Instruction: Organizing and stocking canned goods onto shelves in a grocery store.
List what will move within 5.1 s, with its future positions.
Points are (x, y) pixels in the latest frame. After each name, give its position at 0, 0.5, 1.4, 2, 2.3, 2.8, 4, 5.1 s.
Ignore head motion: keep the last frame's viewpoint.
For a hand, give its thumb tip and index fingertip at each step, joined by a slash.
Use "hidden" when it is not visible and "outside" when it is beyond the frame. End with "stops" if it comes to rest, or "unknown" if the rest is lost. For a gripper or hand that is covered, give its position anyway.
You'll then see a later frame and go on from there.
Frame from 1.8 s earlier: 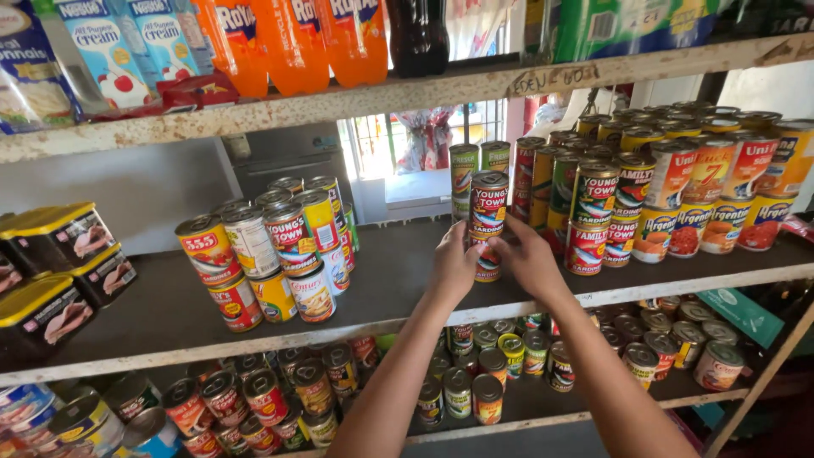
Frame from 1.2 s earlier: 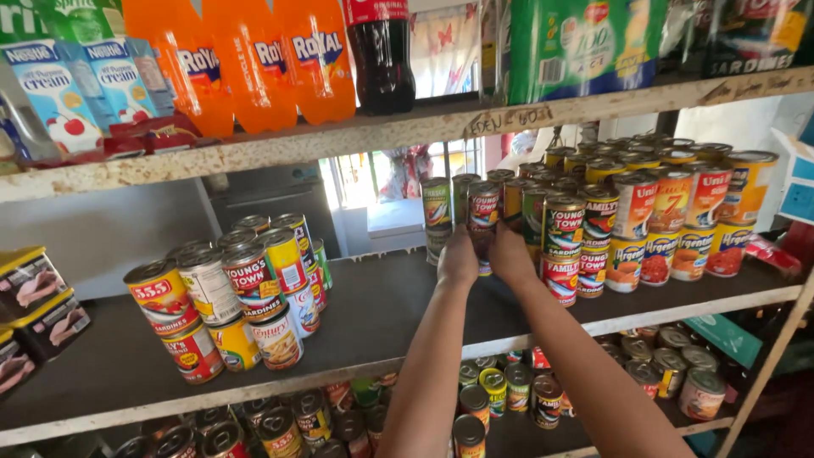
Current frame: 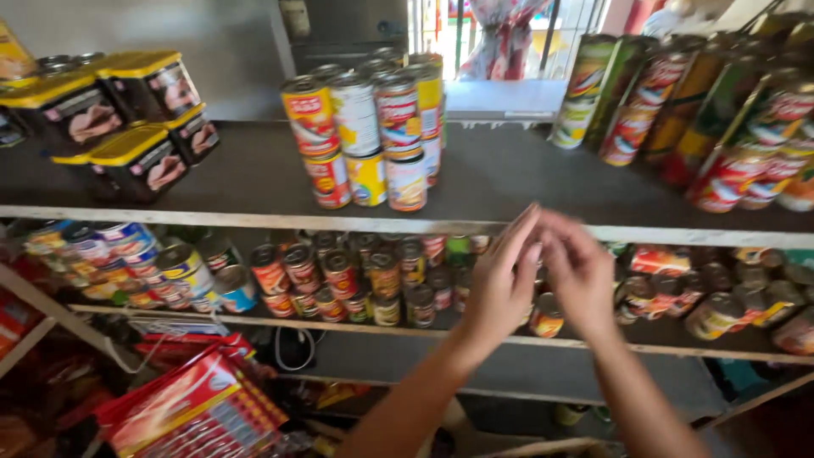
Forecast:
gold 555 can: hidden (388, 276) (601, 203) (624, 172) (640, 176) (646, 183) stops
red Family's Brand sardine can: hidden (339, 277) (339, 277) (339, 277) (339, 277) (339, 277) (517, 273) (670, 115)
left hand: (536, 251)/(534, 211) (373, 296)/(357, 276) (592, 229)/(578, 185) (618, 191)/(608, 169) (634, 193)/(614, 173) (522, 284)/(526, 261) (499, 301)/(491, 262) (650, 155)/(640, 122)
right hand: (545, 239)/(540, 218) (390, 301)/(392, 277) (624, 224)/(636, 197) (648, 191)/(659, 165) (657, 198)/(665, 188) (542, 306)/(540, 284) (525, 298)/(539, 267) (669, 161)/(678, 124)

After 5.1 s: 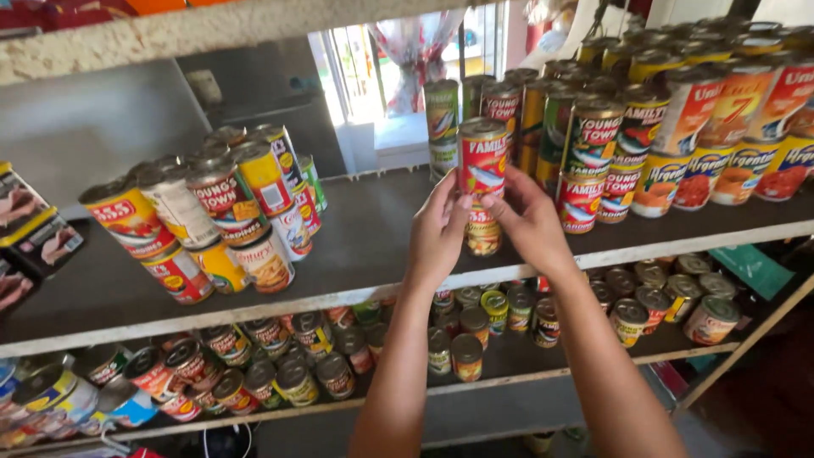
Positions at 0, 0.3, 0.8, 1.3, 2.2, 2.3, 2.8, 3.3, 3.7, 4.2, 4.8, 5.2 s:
gold 555 can: (482, 230) (482, 230) (472, 213) (460, 185) stops
red Family's Brand sardine can: (482, 158) (481, 161) (468, 154) (455, 133) (458, 133) (459, 131) stops
red and green Young's Town can: (193, 363) (193, 363) (193, 363) (193, 363) (193, 363) (193, 363) (193, 363) (193, 363) (193, 363) (213, 367) (367, 345) (477, 238)
left hand: (469, 198)/(459, 168) (468, 202)/(460, 175) (471, 213)/(453, 173) (457, 175)/(451, 170) (452, 158)/(438, 140) (452, 157)/(437, 140) (434, 150)/(422, 134) (316, 351)/(314, 327) (192, 396)/(172, 376) (201, 398)/(194, 379) (351, 377)/(337, 327) (458, 254)/(454, 224)
right hand: (485, 202)/(492, 165) (485, 203)/(488, 171) (471, 197)/(476, 172) (462, 165)/(476, 159) (470, 164)/(481, 160) (469, 163)/(480, 159) (485, 162)/(485, 159) (361, 349)/(354, 326) (225, 389)/(228, 358) (218, 387)/(235, 355) (380, 377)/(397, 334) (473, 255)/(500, 221)

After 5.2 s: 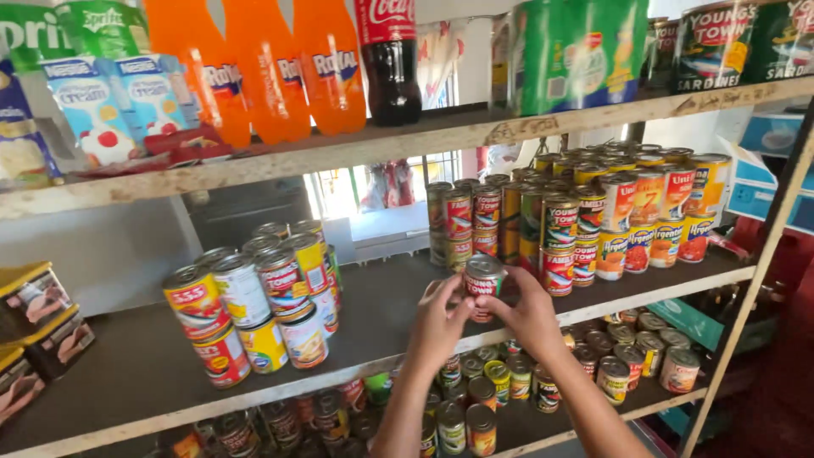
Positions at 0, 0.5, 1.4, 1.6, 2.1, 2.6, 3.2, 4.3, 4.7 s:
red and green Young's Town can: (483, 285) (491, 272) hidden hidden hidden (494, 279) (494, 279) (516, 250) (518, 245)
dark Young's Town sardine can: (247, 408) (247, 408) (247, 408) (247, 408) (271, 436) (440, 376) (494, 226) (517, 196) (521, 198)
left hand: (470, 300)/(463, 274) (488, 293)/(479, 268) (308, 440)/(293, 417) (255, 428)/(224, 414) (259, 457)/(237, 429) (426, 414)/(405, 361) (495, 249)/(475, 220) (511, 249)/(494, 235) (509, 247)/(499, 240)
right hand: (481, 301)/(499, 270) (492, 288)/(514, 252) (333, 443)/(328, 418) (276, 445)/(277, 413) (300, 457)/(302, 429) (455, 413)/(467, 371) (511, 260)/(515, 221) (534, 252)/(540, 222) (530, 258)/(524, 238)

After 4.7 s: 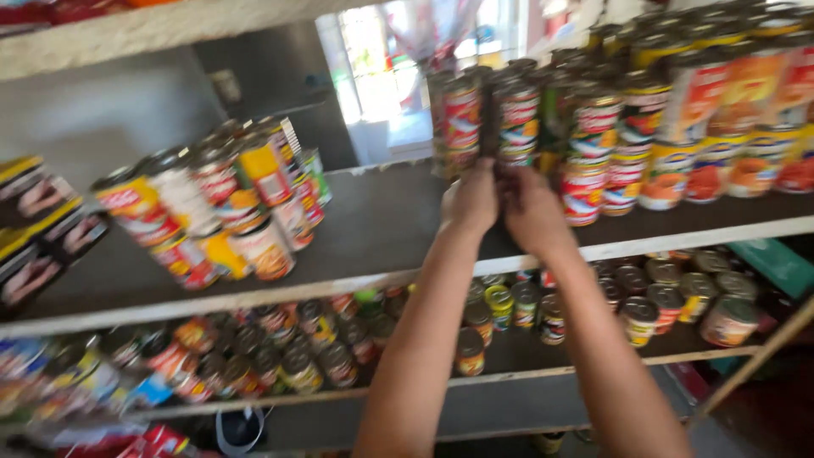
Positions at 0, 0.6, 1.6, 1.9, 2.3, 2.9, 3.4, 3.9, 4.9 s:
black and yellow Family's can: hidden hidden (394, 353) (411, 357) (469, 244) (487, 184) (489, 187) (464, 194) (464, 194)
left hand: (500, 178)/(492, 169) (494, 192)/(490, 161) (405, 370)/(387, 351) (418, 378)/(390, 348) (469, 276)/(444, 241) (487, 193)/(465, 182) (481, 195)/(464, 177) (345, 343)/(337, 328) (359, 339)/(344, 310)
right hand: (510, 192)/(509, 168) (506, 190)/(500, 178) (411, 379)/(422, 350) (434, 366)/(439, 345) (499, 257)/(499, 226) (491, 191)/(502, 171) (510, 197)/(511, 195) (369, 346)/(365, 342) (362, 339)/(369, 292)

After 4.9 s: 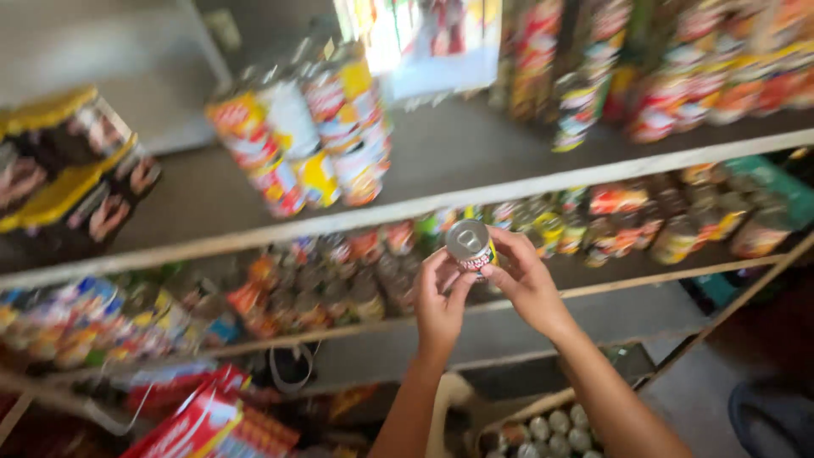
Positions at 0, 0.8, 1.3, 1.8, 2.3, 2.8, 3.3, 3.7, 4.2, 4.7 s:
black and yellow Family's can: (575, 112) (575, 112) (564, 153) (557, 146) (553, 149) (560, 142) hidden hidden hidden (539, 151)
Young's Town can with yellow patch: (472, 247) (644, 83) (617, 81) (617, 75) stops
green Fresca tuna can: hidden hidden hidden hidden hidden hidden hidden (568, 457) (571, 442) (550, 356)
left hand: (472, 278)/(454, 254) (574, 131)/(538, 89) (551, 153)/(531, 141) (546, 159)/(534, 144) (544, 157)/(533, 144) (547, 139)/(542, 131) (588, 267)/(587, 254) outside/(554, 450) (565, 448)/(553, 432) (568, 363)/(542, 331)
right hand: (484, 273)/(488, 232) (579, 126)/(592, 88) (570, 155)/(569, 146) (577, 152)/(573, 129) (571, 162)/(567, 146) (579, 143)/(574, 132) (605, 281)/(603, 266) (576, 454)/(562, 421) (573, 445)/(567, 428) (557, 367)/(555, 339)

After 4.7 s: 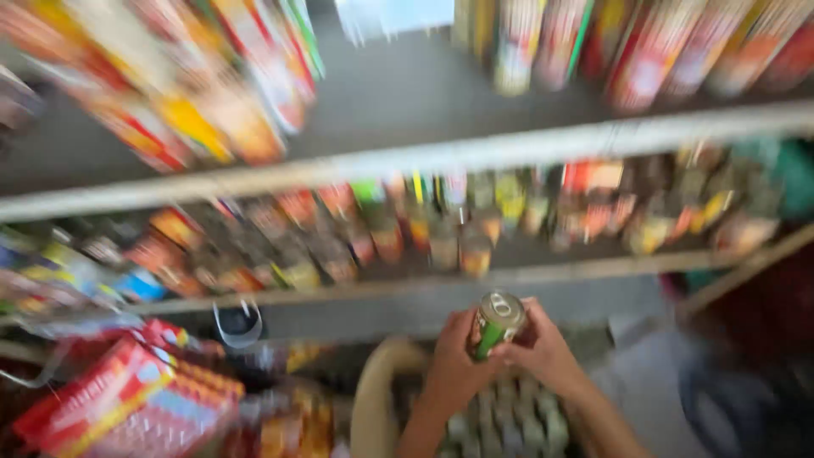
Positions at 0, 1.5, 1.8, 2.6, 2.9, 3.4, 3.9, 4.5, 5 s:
green Fresca tuna can: (495, 326) (446, 122) (446, 122) (446, 122) (446, 122) (446, 122) (446, 122) (391, 79) (333, 10)
green Fresca tuna can: hidden hidden hidden (475, 396) (480, 380) (518, 61) outside outside outside
left hand: (505, 356)/(484, 307) (469, 309)/(461, 279) (471, 352)/(471, 338) (470, 399)/(460, 389) (465, 378)/(466, 355) (454, 115)/outside (421, 18)/outside (386, 81)/(359, 53) (338, 38)/(334, 39)
right hand: (495, 349)/(503, 312) (480, 305)/(475, 291) (481, 358)/(474, 343) (479, 414)/(472, 393) (494, 393)/(481, 374) (522, 177)/(523, 27) (427, 59)/outside (403, 95)/(414, 77) (348, 28)/(366, 35)

